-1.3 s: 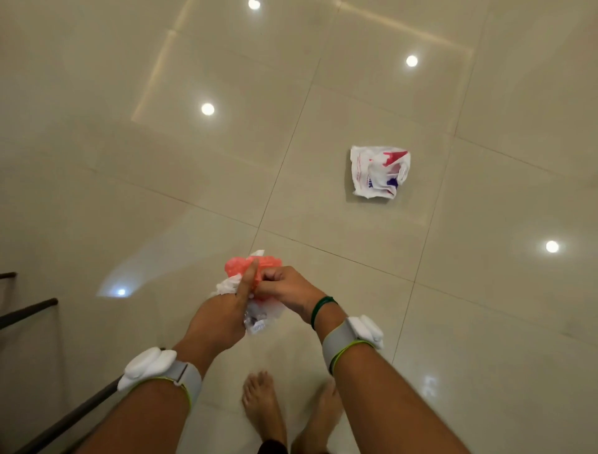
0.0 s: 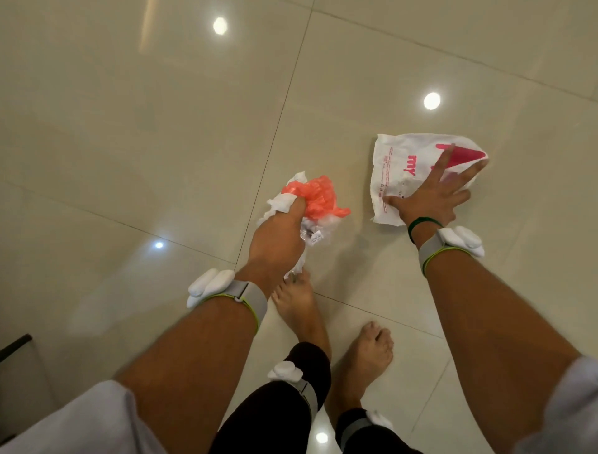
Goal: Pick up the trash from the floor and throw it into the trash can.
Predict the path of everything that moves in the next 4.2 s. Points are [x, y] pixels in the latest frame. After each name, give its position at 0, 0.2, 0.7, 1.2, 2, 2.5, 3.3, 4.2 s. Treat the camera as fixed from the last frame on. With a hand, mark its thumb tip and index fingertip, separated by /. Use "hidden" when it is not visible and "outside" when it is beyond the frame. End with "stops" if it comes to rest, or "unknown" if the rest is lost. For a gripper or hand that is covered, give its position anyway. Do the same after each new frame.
bunch of crumpled orange plastic and white paper: [306, 208] [285, 205] outside hidden hidden hidden outside outside
white plastic bag with pink and purple print: [422, 176] [383, 188] outside hidden hidden hidden outside outside
left hand: [286, 231]/[302, 203] [269, 228]/[281, 201] outside unknown
right hand: [385, 196]/[448, 154] [411, 199]/[418, 183] outside unknown

